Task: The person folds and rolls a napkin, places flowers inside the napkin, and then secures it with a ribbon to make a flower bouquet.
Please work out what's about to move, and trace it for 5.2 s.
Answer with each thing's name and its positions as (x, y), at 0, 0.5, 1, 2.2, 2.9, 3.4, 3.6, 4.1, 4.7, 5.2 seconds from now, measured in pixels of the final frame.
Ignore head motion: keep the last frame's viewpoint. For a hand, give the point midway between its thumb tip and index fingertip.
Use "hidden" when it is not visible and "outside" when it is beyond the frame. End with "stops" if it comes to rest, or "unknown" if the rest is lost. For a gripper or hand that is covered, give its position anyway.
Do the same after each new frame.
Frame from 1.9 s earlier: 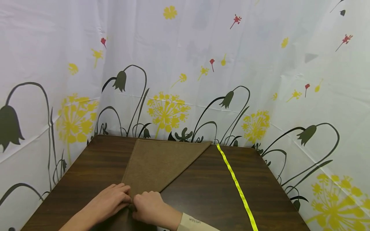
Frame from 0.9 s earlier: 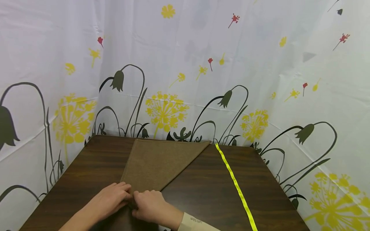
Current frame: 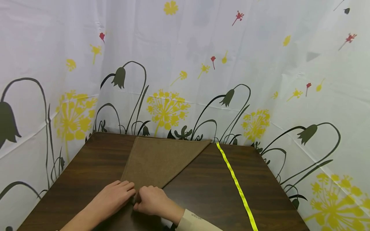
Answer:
left hand: (126, 195) (126, 196) (128, 194) (131, 195) (134, 193) (132, 189) (133, 188) (134, 187) (137, 188) (137, 186)
right hand: (134, 205) (132, 202) (135, 204) (135, 200) (138, 198) (140, 197) (140, 193) (141, 194) stops

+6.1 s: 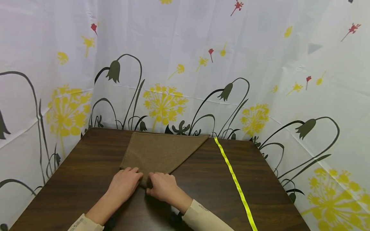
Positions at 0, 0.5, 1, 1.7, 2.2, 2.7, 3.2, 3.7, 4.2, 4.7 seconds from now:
right hand: (142, 186) (143, 185) (143, 185) (144, 183) (144, 181) (146, 183) (147, 186) (146, 183) (147, 180) (147, 177)

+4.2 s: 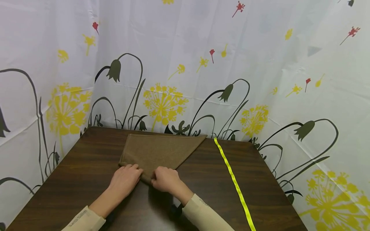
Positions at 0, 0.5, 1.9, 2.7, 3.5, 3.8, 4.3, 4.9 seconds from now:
left hand: (135, 175) (136, 173) (140, 171) (139, 167) (140, 165) (141, 162) (143, 164) (138, 160)
right hand: (147, 180) (147, 177) (149, 177) (150, 176) (152, 176) (152, 175) stops

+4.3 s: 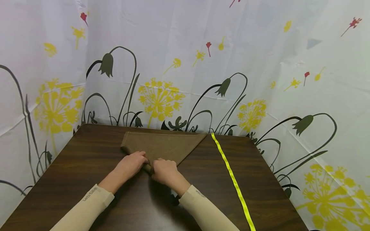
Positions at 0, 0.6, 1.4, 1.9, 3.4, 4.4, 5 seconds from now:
right hand: (149, 173) (151, 173) (152, 171) (152, 172) (156, 174) stops

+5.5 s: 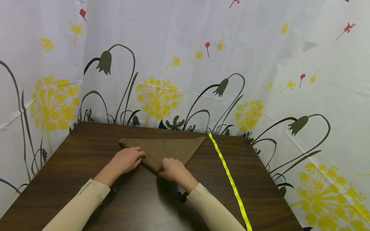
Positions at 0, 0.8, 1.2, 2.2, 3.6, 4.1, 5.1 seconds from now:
left hand: (138, 157) (137, 163) (138, 162) (138, 159) (139, 161) (136, 162) (129, 164)
right hand: (155, 173) (158, 176) (160, 175) (164, 173) (162, 174) (163, 176) (167, 174)

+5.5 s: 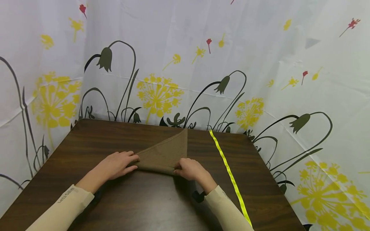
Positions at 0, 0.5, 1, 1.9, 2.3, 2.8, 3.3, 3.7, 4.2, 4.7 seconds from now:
left hand: (132, 164) (138, 167) (138, 167) (141, 171) (142, 170) (144, 169) (143, 170) (143, 170) (145, 170) (146, 168)

